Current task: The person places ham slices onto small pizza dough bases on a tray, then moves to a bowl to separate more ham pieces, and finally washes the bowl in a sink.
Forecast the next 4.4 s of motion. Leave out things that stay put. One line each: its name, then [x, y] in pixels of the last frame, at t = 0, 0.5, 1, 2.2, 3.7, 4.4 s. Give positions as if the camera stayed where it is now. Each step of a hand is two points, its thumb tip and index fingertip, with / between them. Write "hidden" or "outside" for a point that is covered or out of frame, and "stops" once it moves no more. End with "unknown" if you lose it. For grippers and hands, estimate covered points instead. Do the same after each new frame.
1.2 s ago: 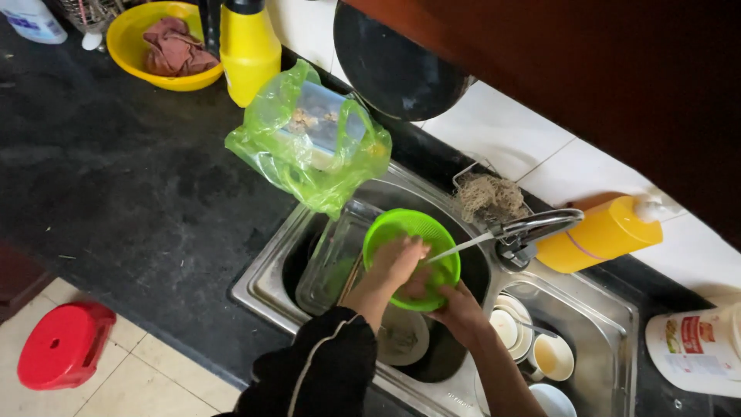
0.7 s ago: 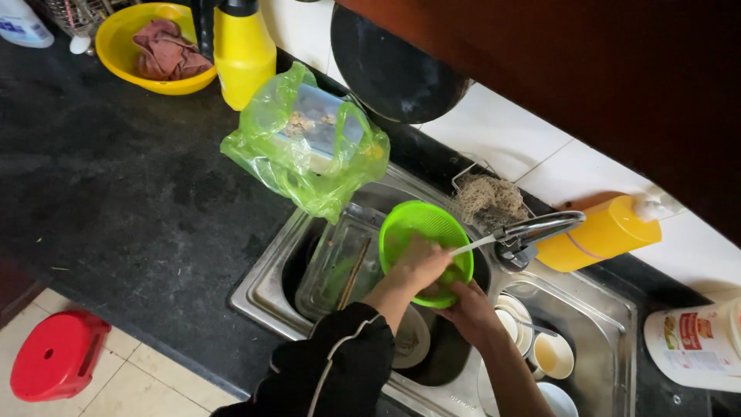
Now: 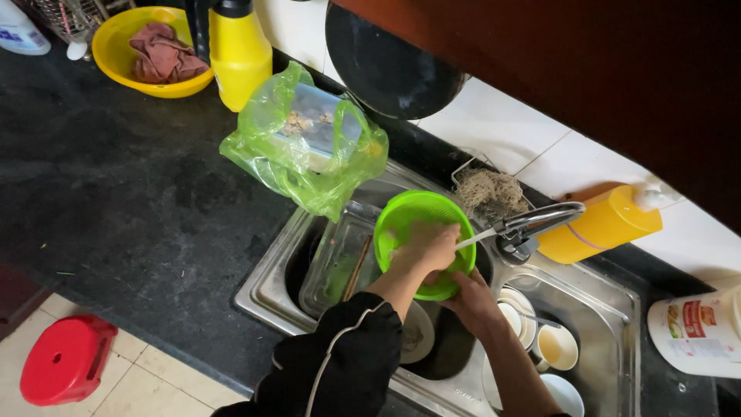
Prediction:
left hand: [452, 242]/[456, 239] [443, 272]/[448, 243] [436, 258]/[442, 254] [435, 278]/[455, 256] [417, 270]/[439, 248] [464, 241]/[449, 255]

